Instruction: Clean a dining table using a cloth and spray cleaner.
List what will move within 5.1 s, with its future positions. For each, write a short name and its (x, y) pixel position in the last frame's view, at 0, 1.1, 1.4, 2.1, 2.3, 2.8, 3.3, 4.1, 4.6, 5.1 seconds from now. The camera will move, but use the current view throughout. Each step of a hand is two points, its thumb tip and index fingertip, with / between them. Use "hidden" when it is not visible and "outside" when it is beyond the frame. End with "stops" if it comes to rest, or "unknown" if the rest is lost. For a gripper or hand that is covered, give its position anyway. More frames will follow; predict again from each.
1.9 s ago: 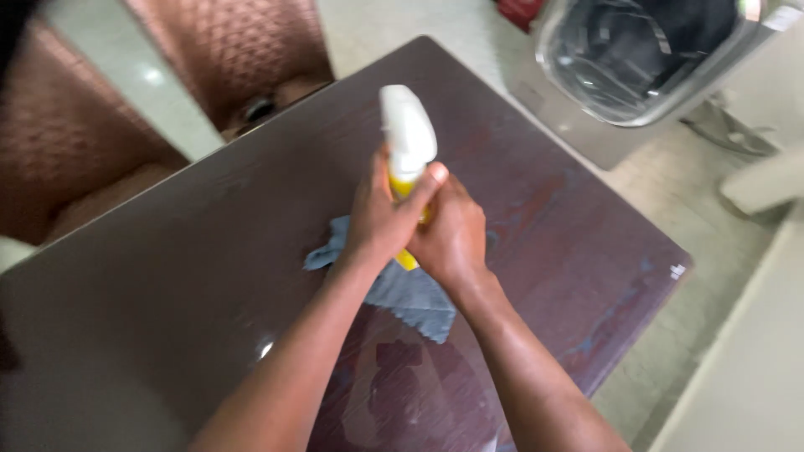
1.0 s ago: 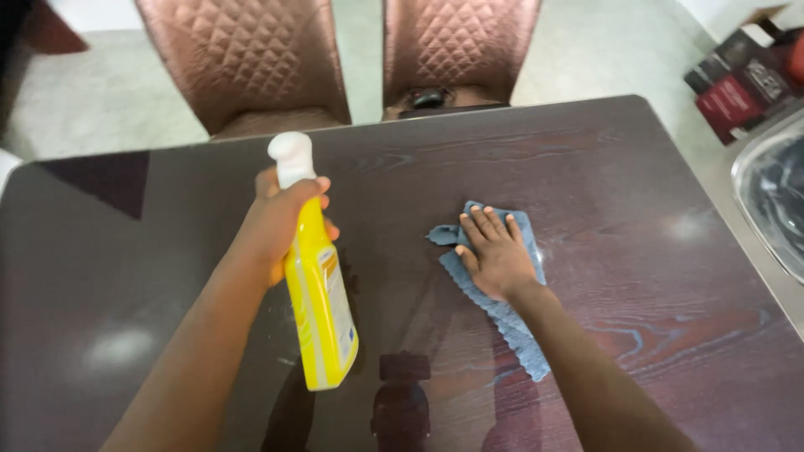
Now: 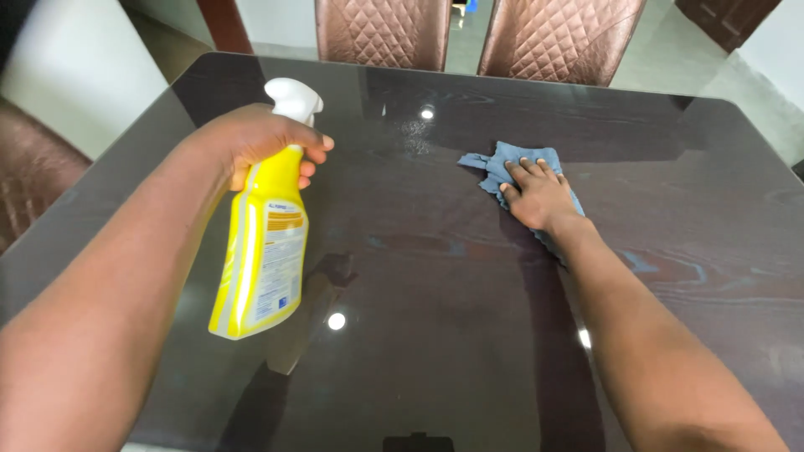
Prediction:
yellow spray bottle: (269, 220) (262, 257) (232, 233) (135, 170) (139, 172) (125, 162) (149, 201) stops
blue cleaning cloth: (528, 188) (610, 197) (441, 216) (429, 183) (414, 203) (456, 195) (450, 213) (547, 206) (362, 197) (502, 130)
left hand: (329, 147)/(321, 154) (330, 176)/(314, 176) (281, 154)/(267, 145) (157, 108)/(138, 84) (166, 129)/(131, 108) (161, 192)/(104, 176) (272, 229)/(244, 230) (306, 180)/(276, 172) (305, 188)/(283, 183) (315, 188)/(287, 179)
right hand: (505, 187)/(511, 162) (569, 188)/(583, 175) (422, 219)/(417, 197) (396, 168)/(406, 137) (389, 192)/(386, 162) (428, 180)/(433, 152) (432, 196)/(423, 170) (520, 182)/(534, 155) (340, 178)/(346, 149) (472, 110)/(488, 98)

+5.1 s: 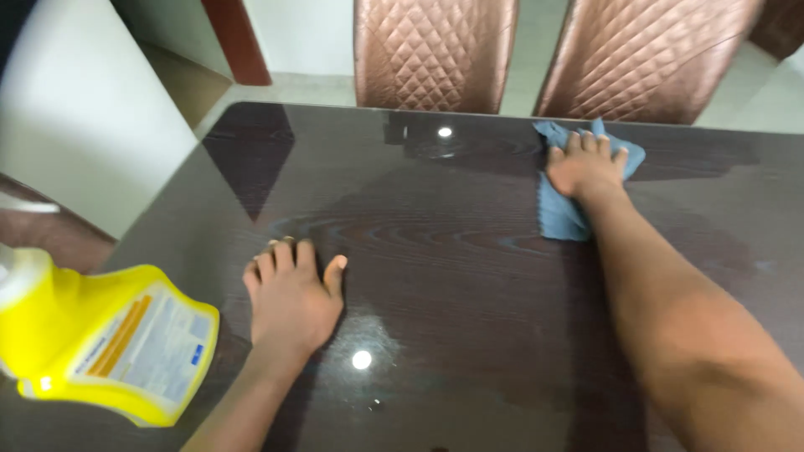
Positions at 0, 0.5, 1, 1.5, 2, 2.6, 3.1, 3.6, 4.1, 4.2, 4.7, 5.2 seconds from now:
blue cleaning cloth: (578, 176) (428, 167) (555, 232) (705, 339) (410, 399) (709, 426) outside (727, 371) (772, 397) outside (753, 358) (682, 386)
left hand: (337, 260)/(302, 245) (335, 261)/(303, 242) (327, 259)/(291, 244) (380, 304)/(348, 278) (400, 306)/(374, 298) (396, 329)/(375, 310) (396, 324)/(376, 313) (412, 302)/(380, 266) (412, 299)/(383, 262) (412, 298)/(380, 261) (411, 293)/(380, 257) (408, 291)/(380, 257)
right hand: (536, 148)/(554, 131) (405, 144)/(419, 118) (524, 222)/(540, 194) (664, 313)/(681, 268) (375, 376)/(392, 319) (648, 377)/(666, 323) outside/(584, 427) (706, 337)/(725, 315) (742, 357)/(750, 318) (777, 353)/(788, 328) (751, 343)/(773, 316) (662, 367)/(656, 314)

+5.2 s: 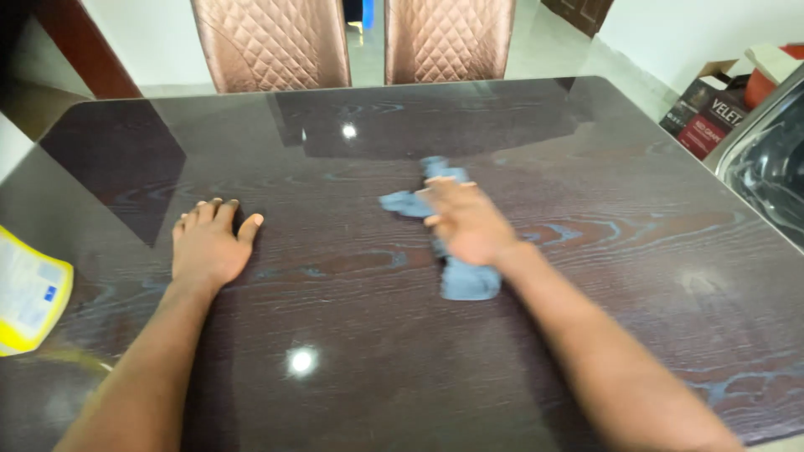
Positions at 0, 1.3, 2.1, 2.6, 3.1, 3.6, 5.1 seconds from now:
blue cleaning cloth: (452, 229) (439, 226) (504, 191) (449, 202) (419, 218) (445, 209) (416, 198)
left hand: (256, 215)/(232, 199) (256, 212)/(233, 197) (257, 213)/(232, 197) (249, 218)/(224, 199) (241, 215)/(218, 198) stops
right hand: (436, 219)/(429, 188) (426, 207)/(438, 189) (484, 175)/(502, 166) (436, 187)/(447, 183) (407, 201)/(418, 173) (451, 196)/(448, 174) (407, 218)/(401, 203)

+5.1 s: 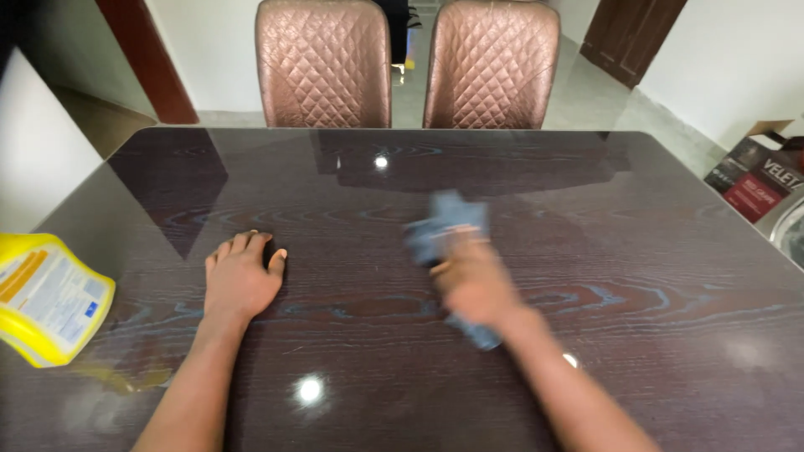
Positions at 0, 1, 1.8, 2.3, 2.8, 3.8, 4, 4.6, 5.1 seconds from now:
blue cleaning cloth: (456, 257) (466, 257) (517, 249) (526, 248) (464, 234) (474, 293) (475, 268) (399, 275) (328, 233)
right hand: (445, 276)/(440, 260) (463, 267)/(459, 252) (510, 246)/(516, 234) (526, 252)/(529, 238) (494, 218)/(492, 208) (474, 205)/(466, 203) (525, 183)/(517, 183) (402, 274)/(399, 247) (313, 235)/(325, 212)

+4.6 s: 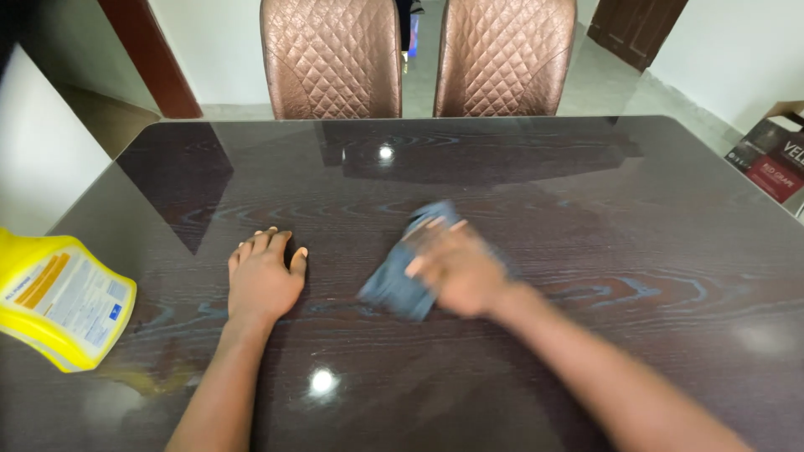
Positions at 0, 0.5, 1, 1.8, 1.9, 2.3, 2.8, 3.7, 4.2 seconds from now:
blue cleaning cloth: (421, 266) (347, 225) (552, 178) (462, 145) (526, 152) (483, 212) (573, 252) (572, 253) (363, 306)
left hand: (301, 253)/(285, 231) (301, 254)/(285, 234) (278, 210)/(252, 201) (275, 207)/(256, 205) (274, 207)/(255, 207) (271, 207)/(249, 207) (341, 249)/(314, 222) (341, 244)/(318, 227) (333, 245)/(316, 229)
right hand: (424, 265)/(420, 238) (333, 227)/(343, 203) (523, 172)/(536, 159) (444, 142)/(460, 130) (505, 148)/(520, 135) (468, 210)/(488, 193) (563, 242)/(581, 220) (556, 266)/(542, 245) (341, 324)/(351, 276)

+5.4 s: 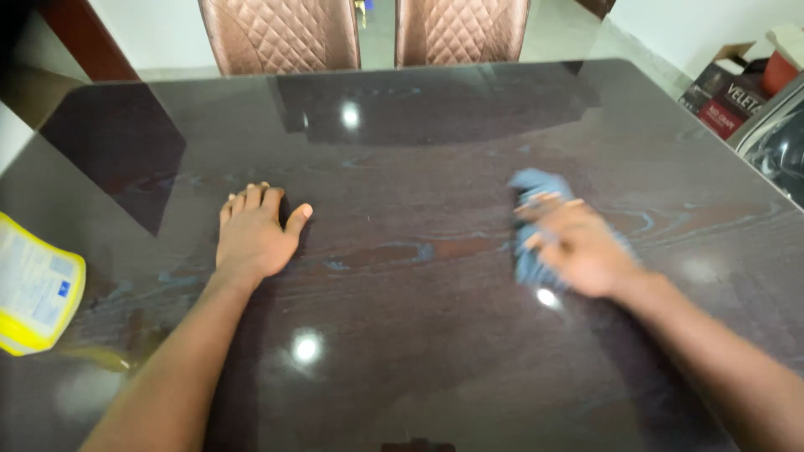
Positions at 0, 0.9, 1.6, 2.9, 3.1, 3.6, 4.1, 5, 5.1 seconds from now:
blue cleaning cloth: (553, 232) (661, 197) (475, 186) (341, 205) (369, 220) (397, 207) (377, 159) (479, 170) (533, 146)
left hand: (307, 209)/(278, 190) (300, 209)/(280, 187) (286, 190)/(259, 188) (282, 190)/(252, 176) (277, 187)/(249, 174) (276, 186)/(246, 175) (267, 185)/(251, 172) (256, 188)/(241, 172) (257, 189)/(242, 173)
right hand: (532, 246)/(524, 229) (630, 182)/(653, 165) (448, 190)/(456, 163) (311, 209)/(326, 172) (343, 237)/(339, 190) (348, 213)/(372, 173) (343, 160)/(357, 129) (444, 173)/(451, 148) (485, 139)/(502, 121)

